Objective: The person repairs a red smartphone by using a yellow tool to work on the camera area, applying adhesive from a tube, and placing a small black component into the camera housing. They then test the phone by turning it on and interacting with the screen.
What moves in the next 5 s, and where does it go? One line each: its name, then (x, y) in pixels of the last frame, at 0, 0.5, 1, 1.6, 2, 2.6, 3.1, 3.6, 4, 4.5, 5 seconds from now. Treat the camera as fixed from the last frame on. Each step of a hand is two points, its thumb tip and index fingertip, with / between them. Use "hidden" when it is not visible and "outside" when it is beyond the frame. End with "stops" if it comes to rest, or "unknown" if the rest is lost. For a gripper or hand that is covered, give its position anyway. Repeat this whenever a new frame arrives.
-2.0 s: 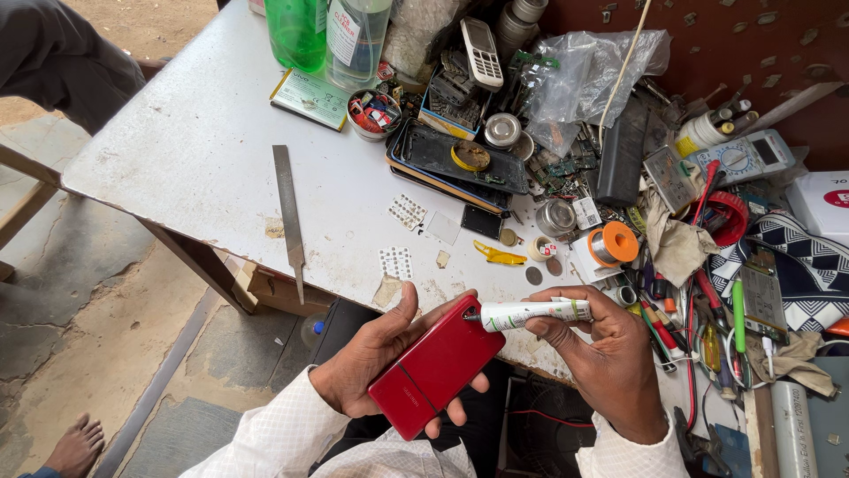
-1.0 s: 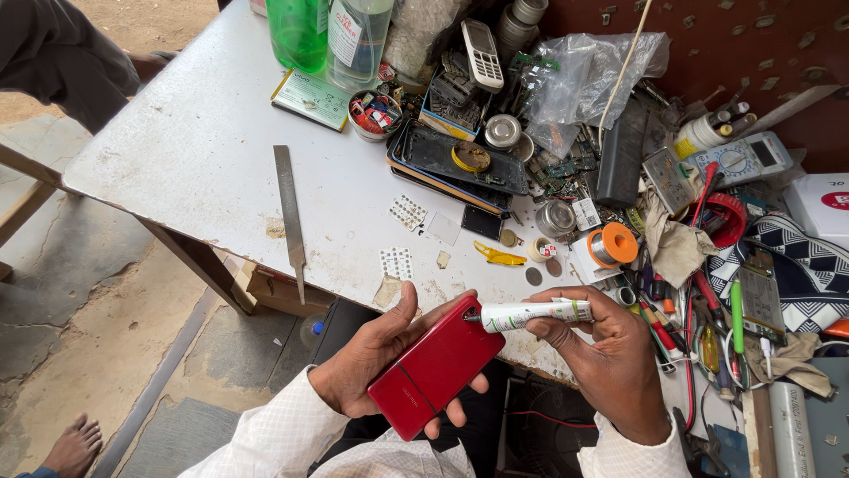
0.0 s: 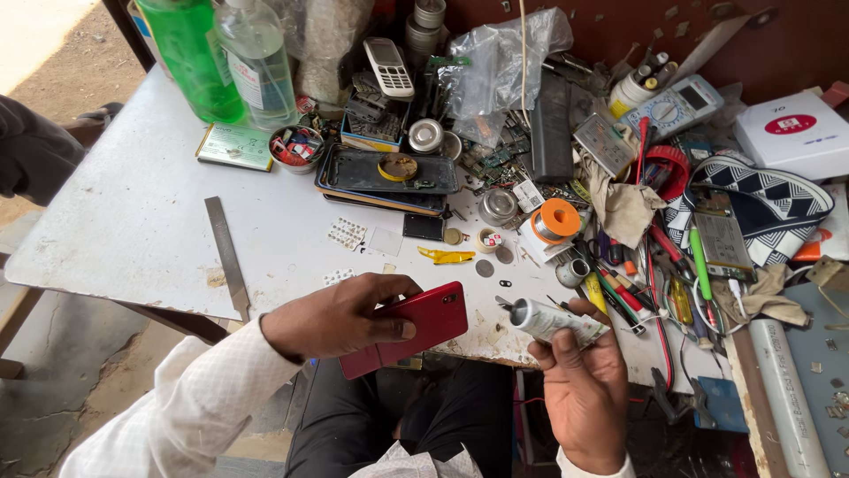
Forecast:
red smartphone: (405, 329) (409, 331) (409, 331) (408, 330) (408, 330) (397, 325) (401, 310) (388, 307) stops
white adhesive tube: (552, 323) (506, 326) (506, 323) (507, 324) (507, 323) (549, 313) (524, 354) (540, 402) (422, 408) (477, 394) (471, 387)
black tube cap with pin: hidden (567, 306) (567, 306) (567, 306) (567, 306) (567, 306) (567, 306) (567, 306) (567, 306) (539, 336) (511, 366)
left hand: (412, 333)/(421, 312) (416, 333)/(427, 307) (418, 333)/(429, 303) (418, 333)/(430, 304) (418, 332)/(430, 306) (405, 323)/(420, 286) (397, 317)/(416, 280) outside (455, 436)/(463, 386) (495, 421)/(495, 392) (484, 407)/(501, 381)
right hand: (565, 340)/(572, 309) (510, 341)/(526, 324) (511, 337)/(526, 320) (512, 337)/(528, 320) (512, 336)/(526, 318) (564, 330)/(574, 300) (542, 365)/(542, 339) (555, 425)/(531, 386) (466, 444)/(466, 394) (580, 313)/(588, 300) (522, 372)/(509, 360)

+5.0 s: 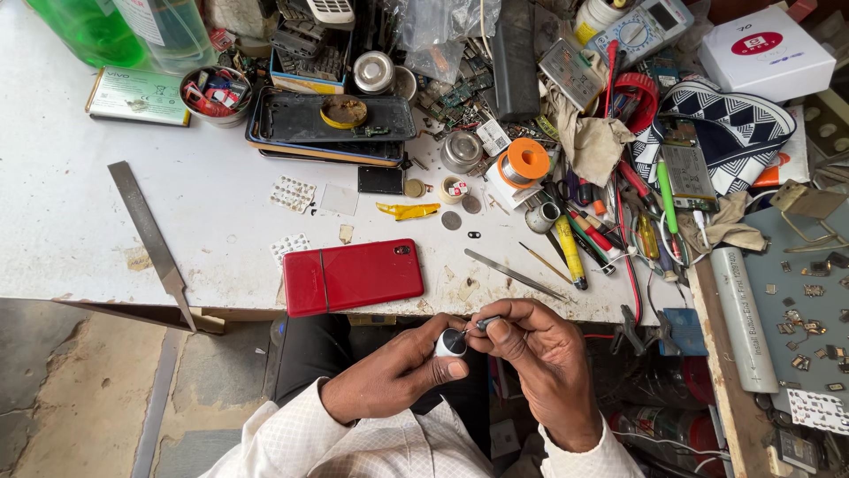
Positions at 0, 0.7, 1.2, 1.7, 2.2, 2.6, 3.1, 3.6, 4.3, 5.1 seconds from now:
white adhesive tube: (448, 347) (448, 348) (448, 353) (472, 370) (522, 364) (637, 204) (632, 210) stops
black tube cap with pin: (487, 323) (487, 320) (488, 330) (511, 344) (532, 358) (674, 230) hidden hidden hidden hidden
small black camera lens cover: (474, 235) (474, 235) (474, 235) (474, 235) (474, 235) (474, 235) (474, 235) (470, 230) (488, 340) (488, 366)
left hand: (462, 365)/(477, 334) (462, 366)/(476, 333) (472, 374)/(472, 346) (488, 392)/(470, 296) (541, 387)/(519, 279) (472, 451)/(497, 389) (340, 344)/(298, 306) (411, 379)/(409, 353) (471, 360)/(471, 343) (465, 371)/(475, 360)
right hand: (499, 325)/(484, 313) (499, 322)/(483, 312) (494, 337)/(487, 323) (466, 349)/(516, 354) (547, 343)/(554, 373) (685, 223)/(660, 244) (483, 248)/(482, 235) (477, 239)/(479, 234) (494, 353)/(497, 333) (506, 359)/(496, 373)

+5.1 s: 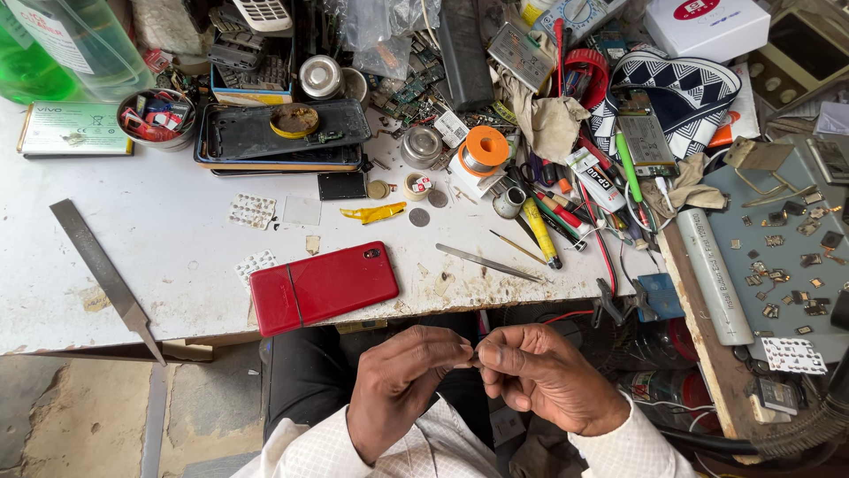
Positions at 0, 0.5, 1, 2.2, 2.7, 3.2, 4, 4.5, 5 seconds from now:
small black camera lens cover: (475, 358) (468, 357) (465, 366) (470, 422) (478, 449) hidden hidden hidden hidden
left hand: (457, 365)/(465, 353) (457, 371)/(459, 353) (458, 374)/(462, 360) (456, 422)/(468, 417) (462, 458)/(477, 447) (460, 465)/(479, 442) (459, 469)/(476, 455) stops
right hand: (497, 347)/(489, 362) (486, 370)/(490, 348) (483, 381)/(485, 358) (498, 469)/(489, 449) outside/(492, 445) (479, 465)/(490, 429) (479, 472)/(492, 432) (476, 469)/(489, 431) (475, 469)/(488, 438)

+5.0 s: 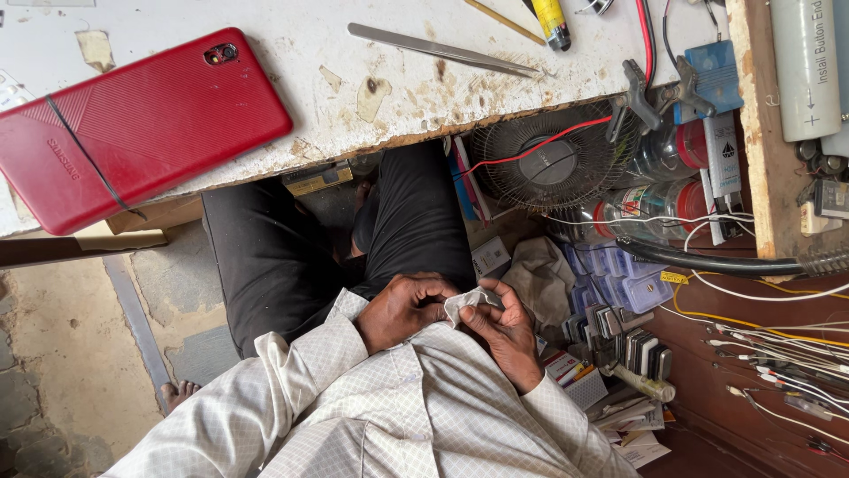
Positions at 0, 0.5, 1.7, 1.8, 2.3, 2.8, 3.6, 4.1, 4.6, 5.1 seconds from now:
red smartphone: (139, 130) (139, 130) (139, 130) (139, 130) (139, 130) (191, 138) (207, 135) (204, 134) (210, 136) (224, 134)
small black camera lens cover: hidden hidden (454, 280) (454, 282) (434, 241) (288, 77) (287, 82) (281, 80) (287, 81) hidden
left hand: (453, 319)/(464, 303) (451, 314)/(460, 302) (443, 280)/(449, 275) (443, 278)/(450, 274) (409, 264)/(396, 244) (307, 195)/(243, 123) (317, 188)/(267, 114) (315, 193)/(271, 115) (324, 193)/(279, 113) (327, 199)/(299, 75)
right hand: (466, 312)/(477, 281) (465, 310)/(474, 283) (464, 290)/(469, 270) (464, 290)/(468, 272) (456, 238)/(459, 217) (322, 79)/(318, 65) (325, 85)/(319, 76) (321, 89)/(316, 73) (327, 88)/(318, 63) (326, 83)/(314, 61)

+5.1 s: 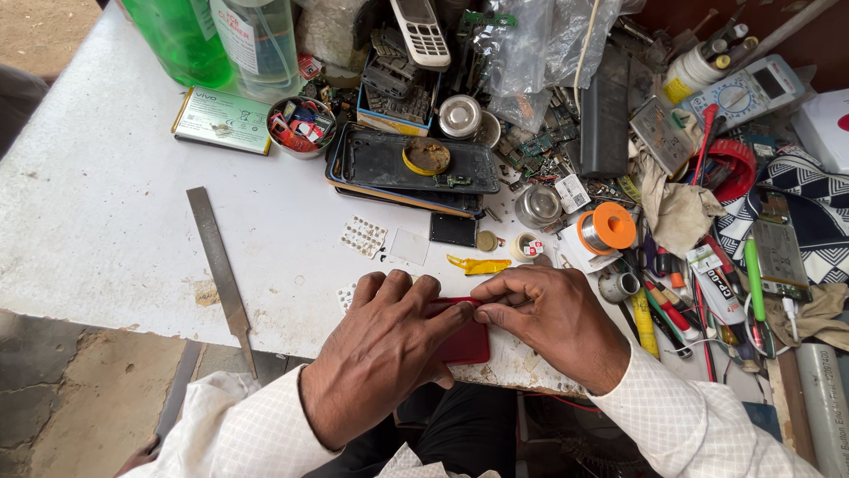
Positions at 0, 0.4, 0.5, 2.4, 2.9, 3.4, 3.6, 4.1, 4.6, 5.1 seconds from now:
red smartphone: (430, 331) (429, 330) (427, 329) (425, 332) (415, 332) (469, 379) (461, 371) (467, 372) (469, 367) (471, 364)
left hand: (450, 388)/(471, 304) (446, 387)/(462, 319) (445, 387)/(455, 323) (397, 351)/(421, 269) (410, 336)/(406, 289) (462, 362)/(449, 330) (456, 355)/(446, 323) (465, 353)/(452, 322) (470, 350)/(453, 320) (474, 351)/(455, 322)
right hand: (483, 314)/(478, 296) (486, 309)/(482, 292) (505, 287)/(499, 268) unknown

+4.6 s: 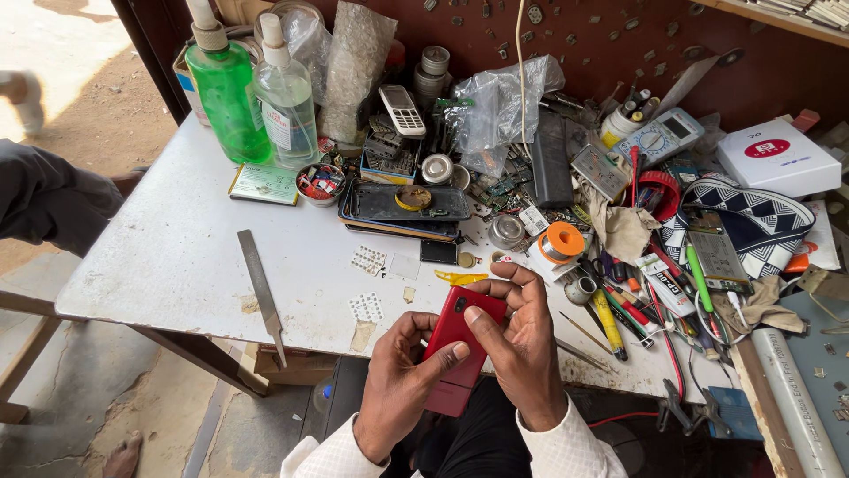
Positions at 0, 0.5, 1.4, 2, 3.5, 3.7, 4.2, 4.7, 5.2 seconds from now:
red smartphone: (460, 351) (461, 349) (458, 353) (461, 351) (465, 368) (465, 368) (474, 376) (480, 385) (474, 395)
small black camera lens cover: (460, 304) (461, 305) (461, 301) (462, 296) hidden hidden (478, 320) (478, 326) (475, 339)
left hand: (463, 346)/(450, 327) (468, 347)/(451, 328) (463, 343)/(452, 326) (460, 337)/(454, 322) (477, 357)/(478, 312) (478, 358)/(480, 312) (473, 361)/(484, 320) (473, 368)/(494, 327) (444, 354)/(491, 353)
right hand: (473, 313)/(494, 269) (472, 310)/(495, 266) (510, 299)/(513, 265) (522, 309)/(526, 282) (504, 347)/(478, 314) (504, 347)/(477, 313) (508, 347)/(524, 291) (513, 349)/(538, 295) (509, 365)/(527, 318)

